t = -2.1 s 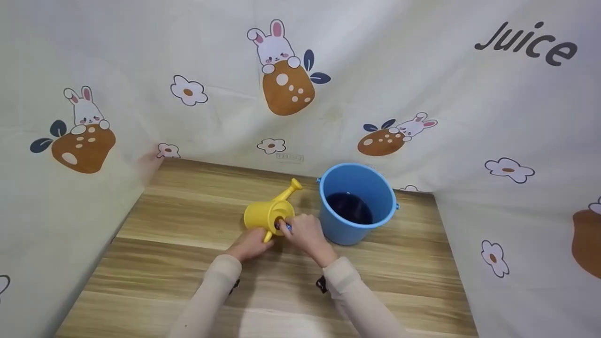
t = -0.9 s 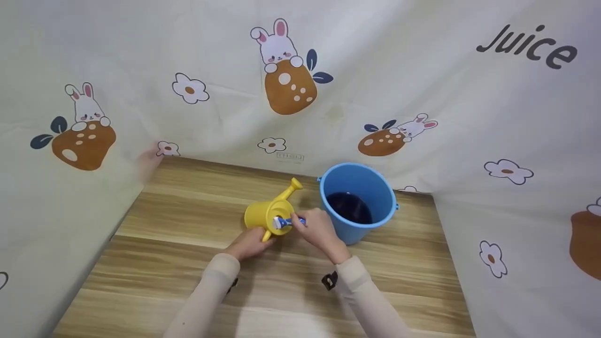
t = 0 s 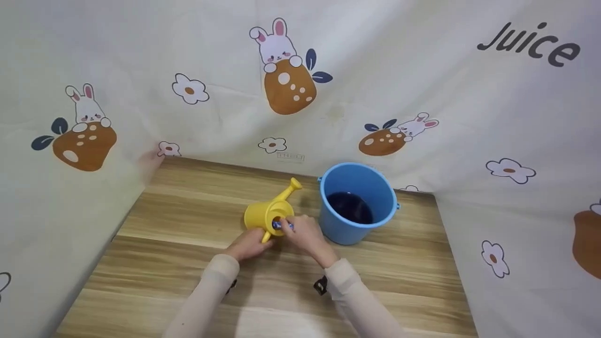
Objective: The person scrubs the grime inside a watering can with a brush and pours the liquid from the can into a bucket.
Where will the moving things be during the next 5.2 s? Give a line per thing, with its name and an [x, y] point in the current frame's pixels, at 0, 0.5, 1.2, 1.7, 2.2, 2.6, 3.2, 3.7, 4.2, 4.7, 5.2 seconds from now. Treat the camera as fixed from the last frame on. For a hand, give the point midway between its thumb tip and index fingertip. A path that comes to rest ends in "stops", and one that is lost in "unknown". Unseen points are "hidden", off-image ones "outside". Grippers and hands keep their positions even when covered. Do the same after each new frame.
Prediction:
right hand: [283, 228] [287, 228] [296, 226] [286, 230] [284, 224] [278, 230] [275, 227] [277, 229] [276, 234] [277, 234] [280, 225]

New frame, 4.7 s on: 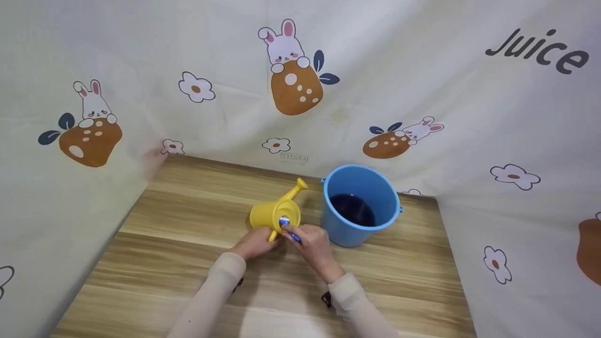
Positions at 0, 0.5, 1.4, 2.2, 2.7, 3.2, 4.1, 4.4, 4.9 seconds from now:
right hand: [280, 234] [282, 225] [276, 226] [281, 217] [281, 217] [282, 222] stops

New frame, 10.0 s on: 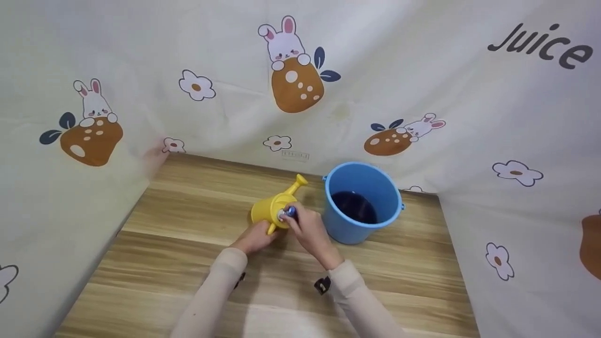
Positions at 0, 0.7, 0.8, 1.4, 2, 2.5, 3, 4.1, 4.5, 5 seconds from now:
yellow watering can: [273, 210] [273, 210] [273, 210] [274, 211] [275, 211] [268, 206] [267, 206] [272, 202] [277, 188] [295, 169]
blue and white scrub brush: [286, 213] [286, 213] [285, 213] [287, 212] [288, 210] [335, 180] [308, 224] [301, 238] stops
left hand: [274, 237] [272, 237] [272, 237] [274, 236] [277, 235] [267, 232] [266, 230] [271, 225] [275, 214] [292, 196]
right hand: [281, 215] [283, 214] [283, 213] [284, 211] [288, 209] [343, 169] [305, 219] [296, 239] [315, 219] [368, 196]

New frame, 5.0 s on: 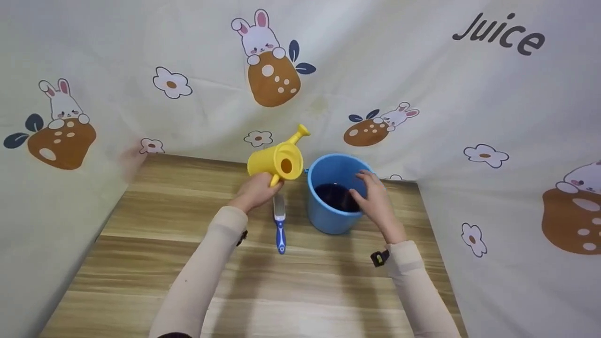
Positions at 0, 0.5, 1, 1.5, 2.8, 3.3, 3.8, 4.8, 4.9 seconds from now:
yellow watering can: [277, 162] [302, 151] [324, 142] [340, 132] [359, 146] [361, 152] [356, 150] [312, 140] [305, 140]
left hand: [275, 190] [297, 180] [315, 173] [330, 165] [333, 159] [326, 160] [328, 171] [308, 162] [298, 162]
right hand: [349, 185] [365, 192] stops

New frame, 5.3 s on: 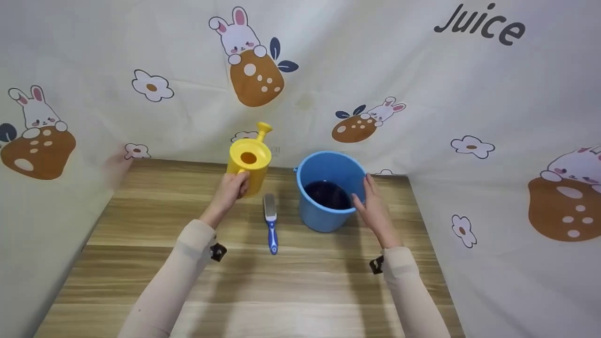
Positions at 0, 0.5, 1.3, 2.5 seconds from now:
yellow watering can: [249, 164] [229, 192] [217, 203] [211, 207]
left hand: [242, 184] [230, 210] [233, 222] unknown

